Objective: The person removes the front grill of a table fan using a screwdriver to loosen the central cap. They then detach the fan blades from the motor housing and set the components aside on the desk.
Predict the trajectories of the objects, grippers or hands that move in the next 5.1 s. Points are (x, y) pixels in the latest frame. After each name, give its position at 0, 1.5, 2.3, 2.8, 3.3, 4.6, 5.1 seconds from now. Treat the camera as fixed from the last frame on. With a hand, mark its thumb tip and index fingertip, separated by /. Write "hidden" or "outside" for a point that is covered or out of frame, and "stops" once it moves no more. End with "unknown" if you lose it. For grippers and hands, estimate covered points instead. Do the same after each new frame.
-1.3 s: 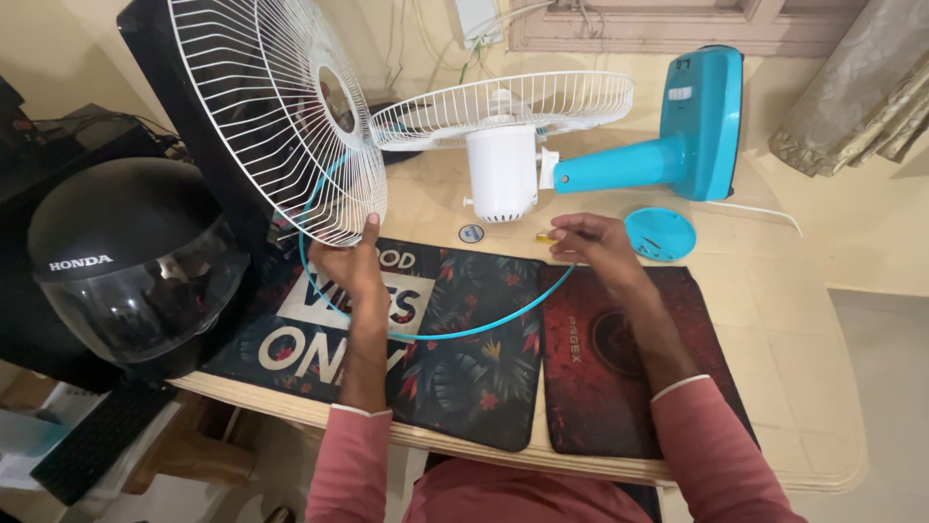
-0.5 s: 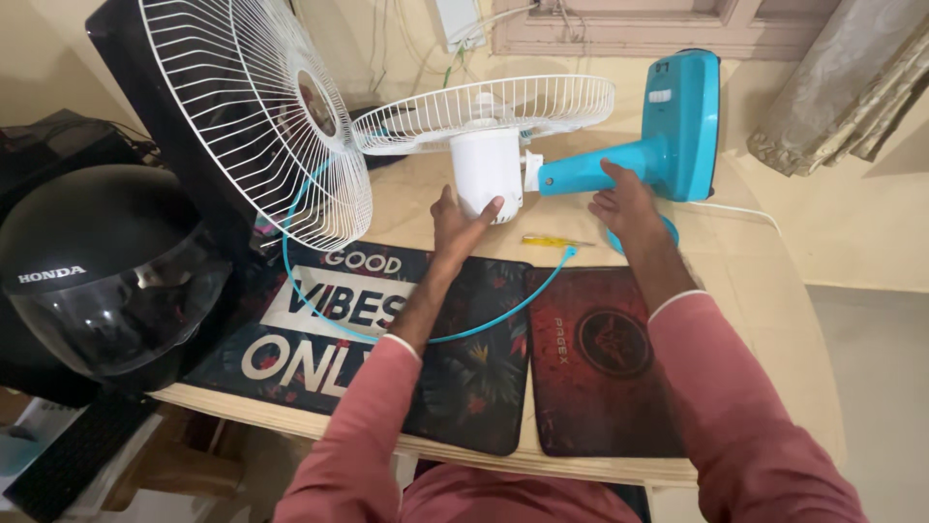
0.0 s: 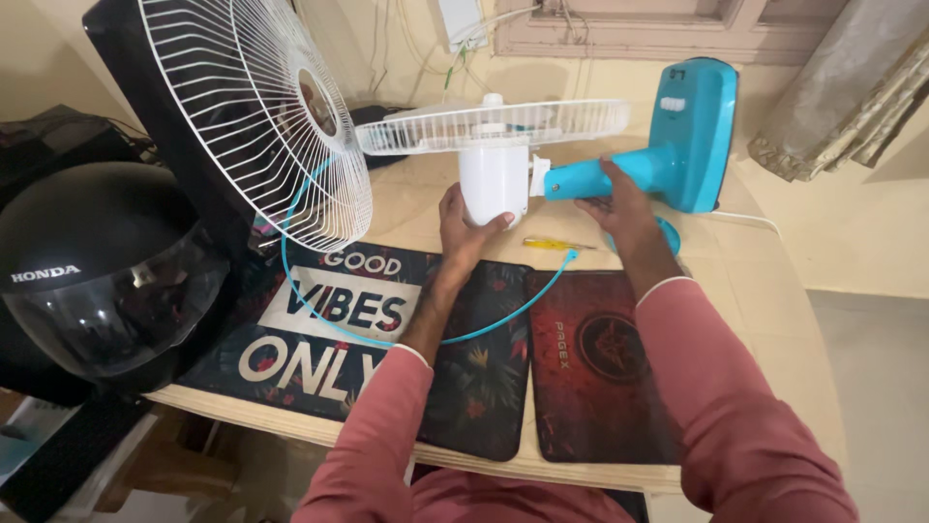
teal table fan with white rear grill: (578, 179) (606, 182) (612, 188) (614, 191) (614, 190) (619, 190) (622, 185)
translucent three-blade fan rotor: (493, 118) (532, 131) (528, 168) (530, 170) (531, 171) (532, 186) (539, 190)
white blade locking cap: (492, 102) (533, 115) (527, 157) (529, 158) (530, 160) (533, 179) (540, 183)
left hand: (509, 217)/(467, 183) (521, 240)/(496, 184) (493, 270)/(484, 228) (525, 229)/(515, 186) (489, 268)/(483, 233) (484, 252)/(481, 223) (486, 243)/(483, 216)
right hand: (606, 160)/(599, 168) (671, 152)/(635, 144) (677, 171)/(648, 170) (633, 206)/(627, 188) (626, 207)/(618, 192) (655, 209)/(624, 203) (669, 205)/(631, 198)

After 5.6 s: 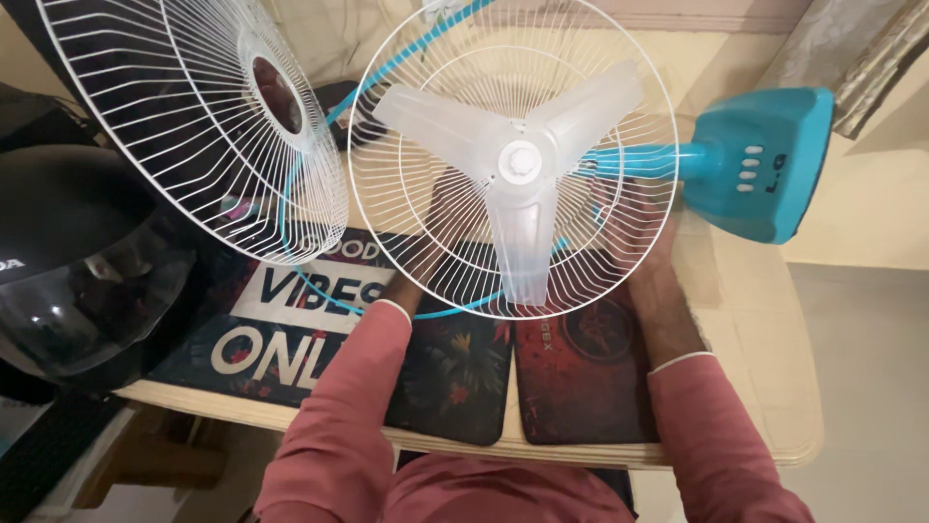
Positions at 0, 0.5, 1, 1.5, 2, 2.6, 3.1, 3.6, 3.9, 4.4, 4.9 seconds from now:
white blade locking cap: (520, 161) (519, 180) stops
left hand: (476, 187)/(476, 161) (417, 189)/(422, 166) (331, 181)/(402, 187) (443, 198)/(401, 150) (508, 215)/(508, 170) (507, 213)/(504, 176) (505, 199)/(504, 169) (506, 199)/(511, 165) stops
right hand: (666, 183)/(621, 176) (688, 180)/(632, 165) (674, 182)/(623, 172) (671, 183)/(629, 173) (664, 182)/(633, 179) (679, 165)/(686, 170) (526, 201)/(528, 174) (523, 201)/(526, 173) (526, 201)/(526, 175) stops

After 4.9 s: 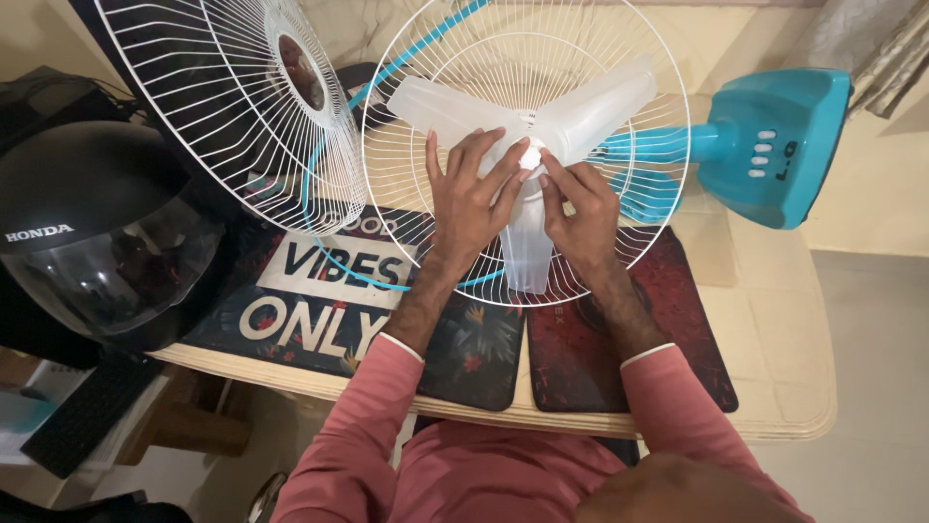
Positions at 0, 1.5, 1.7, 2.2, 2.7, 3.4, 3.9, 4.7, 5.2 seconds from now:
left hand: (525, 175)/(526, 142) (525, 177)/(525, 141) (526, 178)/(531, 137) (538, 176)/(532, 145) (540, 164)/(525, 143) (531, 173)/(537, 146) (532, 174)/(521, 144) (520, 166)/(545, 150) (536, 171)/(516, 142)
right hand: (545, 178)/(541, 149) (544, 182)/(555, 148) (546, 183)/(559, 150) (537, 185)/(555, 153) (543, 185)/(559, 156) (538, 185)/(565, 167) (545, 182)/(562, 167) (540, 181)/(574, 158) (545, 181)/(577, 160)

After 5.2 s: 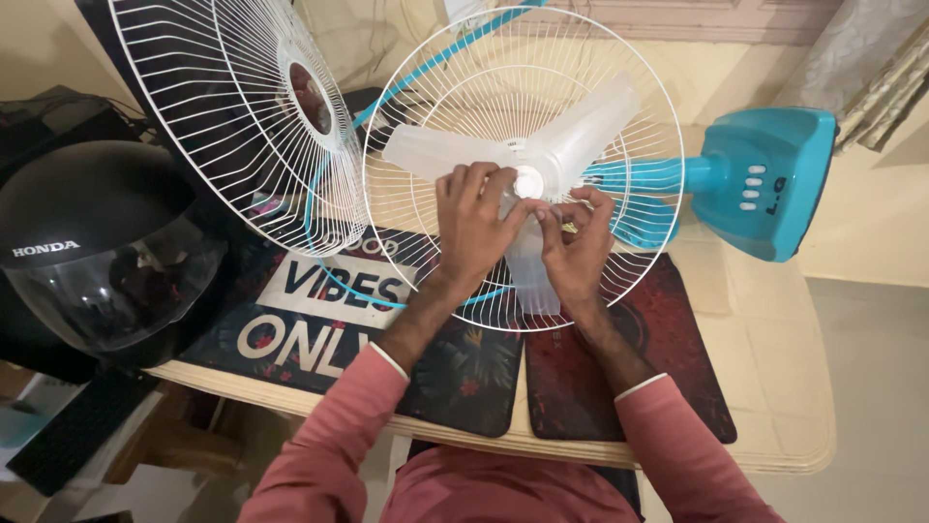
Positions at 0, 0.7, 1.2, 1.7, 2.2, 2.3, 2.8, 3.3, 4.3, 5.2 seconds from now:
left hand: (533, 201)/(514, 174) (520, 217)/(538, 175) (530, 203)/(525, 173) (533, 201)/(515, 167) (494, 212)/(513, 177) (515, 211)/(519, 175) (520, 205)/(509, 178) (531, 202)/(515, 174) stops

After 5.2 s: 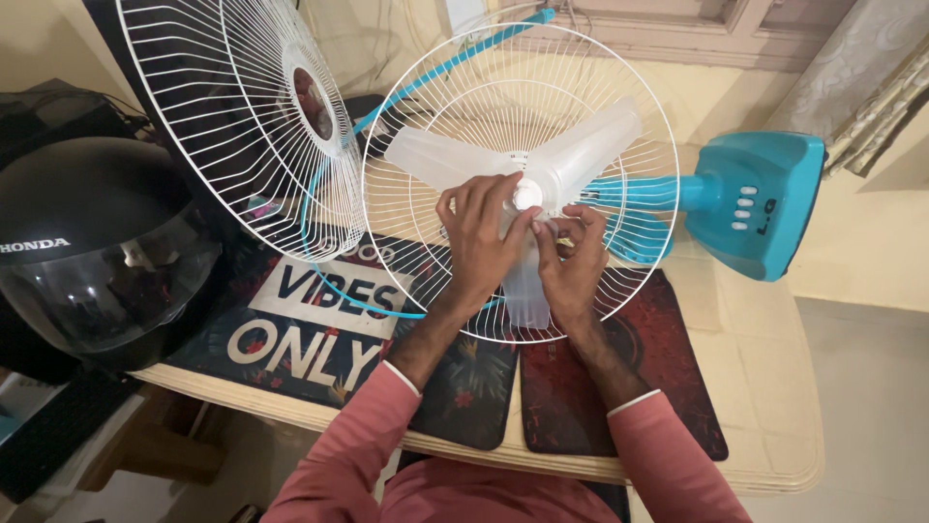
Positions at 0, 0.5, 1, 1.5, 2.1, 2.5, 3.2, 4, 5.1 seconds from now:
left hand: (535, 210)/(516, 176) (519, 223)/(529, 181) (519, 214)/(515, 181) (532, 211)/(510, 177) stops

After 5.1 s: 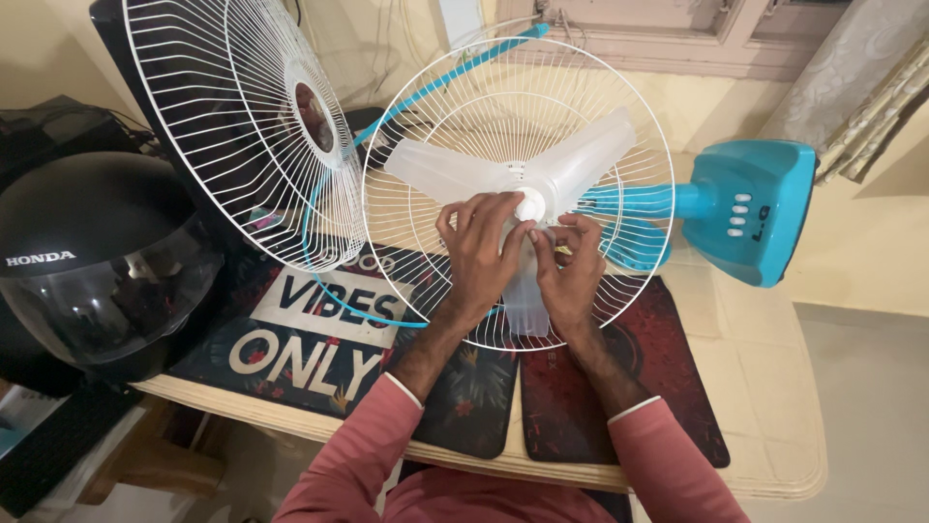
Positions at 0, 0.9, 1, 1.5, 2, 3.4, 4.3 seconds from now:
translucent three-blade fan rotor: (527, 189) (524, 190) (523, 190) (517, 187) (510, 190) stops
white blade locking cap: (530, 206) (550, 220) (548, 221) (669, 220) (675, 242) hidden (625, 243)
left hand: (529, 223)/(517, 198) (528, 235)/(537, 214) (528, 233)/(530, 208) (526, 230)/(524, 206) (524, 230)/(521, 208) (509, 229)/(515, 208) (466, 205)/(432, 202)
right hand: (536, 232)/(561, 215) (543, 230)/(555, 220) (540, 232)/(553, 223) (653, 213)/(658, 228) (699, 209)/(685, 229) (580, 213)/(587, 206) (535, 232)/(541, 223)

